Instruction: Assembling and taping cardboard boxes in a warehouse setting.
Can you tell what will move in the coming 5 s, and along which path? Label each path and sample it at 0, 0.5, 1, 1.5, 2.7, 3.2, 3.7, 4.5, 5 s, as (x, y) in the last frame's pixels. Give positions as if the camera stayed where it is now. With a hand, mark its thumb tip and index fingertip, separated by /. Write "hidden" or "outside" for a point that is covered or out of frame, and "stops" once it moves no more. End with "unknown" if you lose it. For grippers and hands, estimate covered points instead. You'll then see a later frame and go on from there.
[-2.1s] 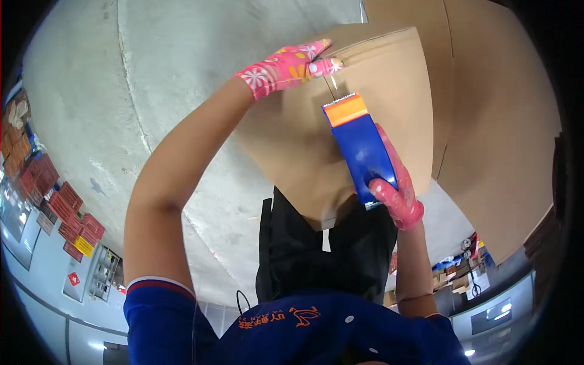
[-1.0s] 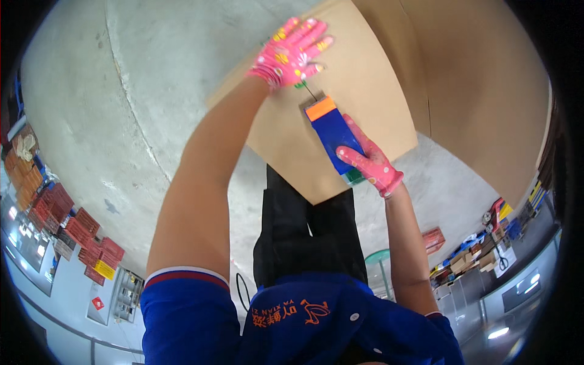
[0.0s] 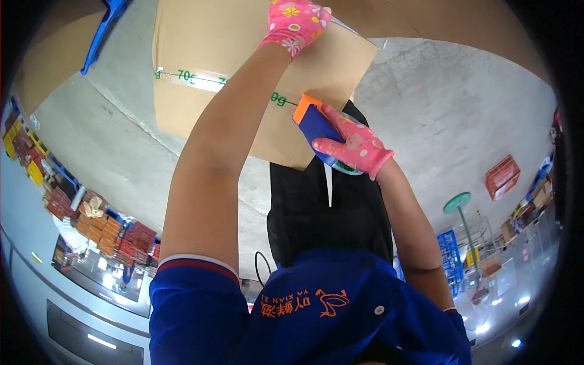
blue and orange tape dispenser: (321, 132) (317, 152) (321, 161) (339, 158) (351, 139) (351, 135) (340, 115) (322, 111) (331, 120)
brown cardboard box: (255, 82) (250, 85) (250, 85) (251, 84) (245, 75) (250, 67) (261, 64) (254, 59) (250, 55)
left hand: (322, 15)/(314, 21) (319, 11)/(310, 16) (325, 31)/(315, 29) (327, 31)/(311, 25) (297, 115)/(272, 87) (286, 118)/(261, 90) (304, 114)/(257, 85) unknown
right hand: (319, 141)/(327, 105) (322, 169)/(322, 126) (312, 194)/(314, 146) (337, 181)/(335, 139) (356, 157)/(352, 121) (362, 158)/(352, 121) (332, 125)/(338, 104) (307, 111)/(315, 100) (311, 114)/(326, 101)

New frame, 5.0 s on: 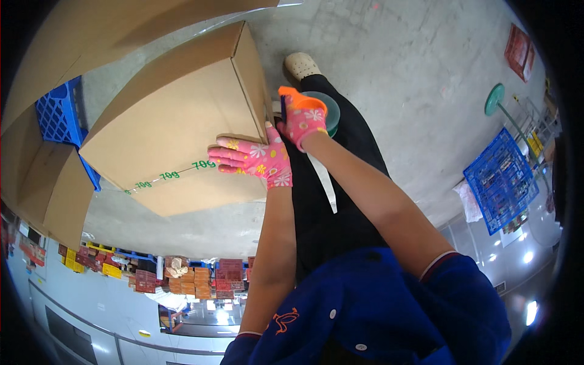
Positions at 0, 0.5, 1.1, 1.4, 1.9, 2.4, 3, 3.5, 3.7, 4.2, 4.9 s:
blue and orange tape dispenser: (306, 110) (301, 97) hidden hidden hidden hidden hidden hidden hidden hidden hidden
brown cardboard box: (182, 126) (164, 141) (180, 149) (179, 153) (175, 156) (174, 160) (173, 164) (188, 137) (178, 164) (75, 274) (54, 187)
left hand: (267, 124)/(215, 141) (276, 118)/(224, 135) (294, 102)/(244, 102) (293, 106)/(246, 102) (232, 115)/(199, 113) unknown

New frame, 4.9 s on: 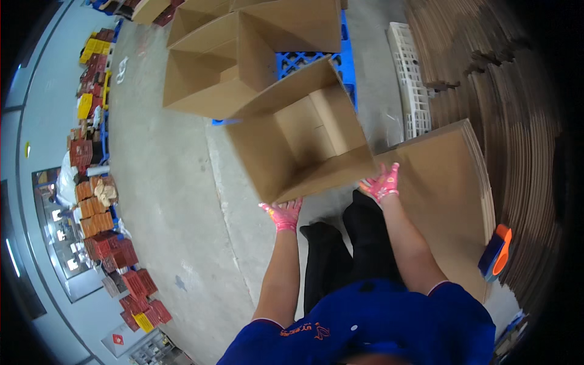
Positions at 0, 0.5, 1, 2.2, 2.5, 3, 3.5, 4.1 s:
blue and orange tape dispenser: (495, 253) (495, 253) (495, 253) (491, 242) (491, 235) (471, 274) (420, 294) (418, 314)
brown cardboard box: (301, 132) (303, 135) (315, 139) (308, 70) stops
brown cardboard box: (443, 205) (443, 205) (443, 205) (443, 205) (443, 217) (424, 230) (377, 217) (402, 276)
left hand: (262, 200)/(283, 199) (291, 198)/(295, 199) (289, 207)/(290, 204) (372, 199)/(374, 189) (450, 190)/(465, 171) (425, 210)/(434, 191) (324, 142)/(332, 142) (394, 294)/(400, 277)
right hand: (399, 165)/(380, 169) (371, 162)/(379, 170) (385, 201)/(381, 202) (469, 244)/(489, 248) (464, 235)/(482, 230) (447, 277)/(465, 268) (403, 306)/(418, 296) (413, 327)/(417, 313)

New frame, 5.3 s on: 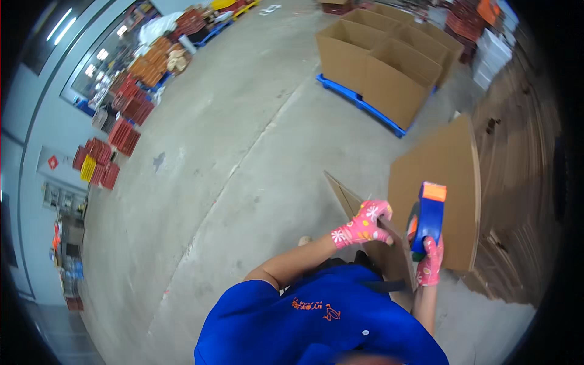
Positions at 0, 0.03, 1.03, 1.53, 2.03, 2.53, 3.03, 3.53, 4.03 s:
blue and orange tape dispenser: (427, 219) (425, 214) (362, 228) (351, 196) (373, 192) (374, 190) (377, 200) (364, 213) (366, 198)
brown cardboard box: (379, 233) (376, 231) (318, 195) (336, 194) (341, 186) (345, 176) (344, 193) (342, 184) (334, 184)
left hand: (388, 243)/(383, 218) (389, 240)/(382, 216) (335, 264)/(338, 255) (365, 252)/(355, 234) (328, 223)/(317, 206) (335, 193)/(348, 179) (347, 191)/(341, 190) (351, 195)/(347, 195) (355, 190)/(350, 187)
right hand: (428, 238)/(423, 221) (427, 235)/(424, 215) (365, 227)/(361, 231) (379, 186)/(366, 186) (397, 186)/(386, 187) (398, 188)/(386, 185) (388, 196)/(381, 200) (375, 219)/(373, 216) (378, 194)/(375, 201)

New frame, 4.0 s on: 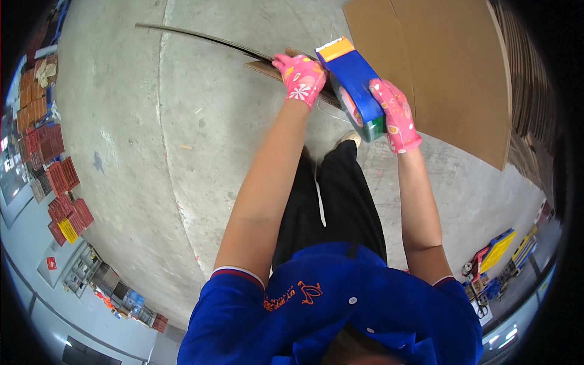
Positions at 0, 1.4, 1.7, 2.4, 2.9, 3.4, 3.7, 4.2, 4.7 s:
blue and orange tape dispenser: (352, 89) (338, 95) (329, 105) (321, 136) (324, 122) (341, 67) (374, 58) (345, 116) (390, 135)
brown cardboard box: (283, 66) (299, 69) (294, 76) (276, 96) (274, 87) (306, 43) (313, 58) (278, 82) (296, 67)
left hand: (319, 65)/(308, 61) (286, 48)/(280, 45) (280, 64)/(276, 60) (271, 93)/(267, 85) (287, 69)/(281, 60) (321, 101)/(324, 96) (285, 115)/(295, 106) (193, 128)/(207, 119) (241, 101)/(241, 83)
right hand: (373, 80)/(368, 89) (339, 95)/(348, 97) (331, 107)/(341, 99) (322, 145)/(330, 128) (327, 132)/(337, 122) (348, 61)/(353, 71) (388, 35)/(375, 46) (370, 90)/(349, 100) (428, 148)/(405, 137)

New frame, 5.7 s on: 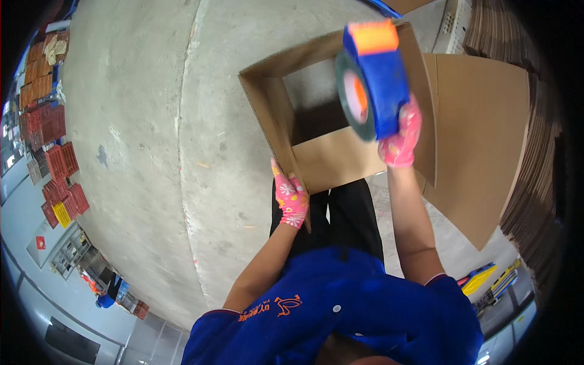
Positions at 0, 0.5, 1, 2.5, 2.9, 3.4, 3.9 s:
blue and orange tape dispenser: (372, 80) (351, 77) (348, 28) (391, 174) (361, 154) (342, 94) (446, 139)
brown cardboard box: (333, 114) (343, 111) (337, 114) (347, 124) (344, 122) (344, 114) (345, 108)
left hand: (291, 178)/(270, 161) (302, 179)/(285, 160) (299, 178)/(279, 161) (296, 181)/(277, 166) (296, 178)/(278, 164) (298, 176)/(278, 162) (344, 153)/(333, 130)
right hand: (406, 103)/(388, 91) (372, 75)/(363, 75) (383, 34)/(366, 18) (406, 198)/(397, 178) (358, 164)/(364, 162) (348, 90)/(350, 95) (463, 168)/(463, 150)

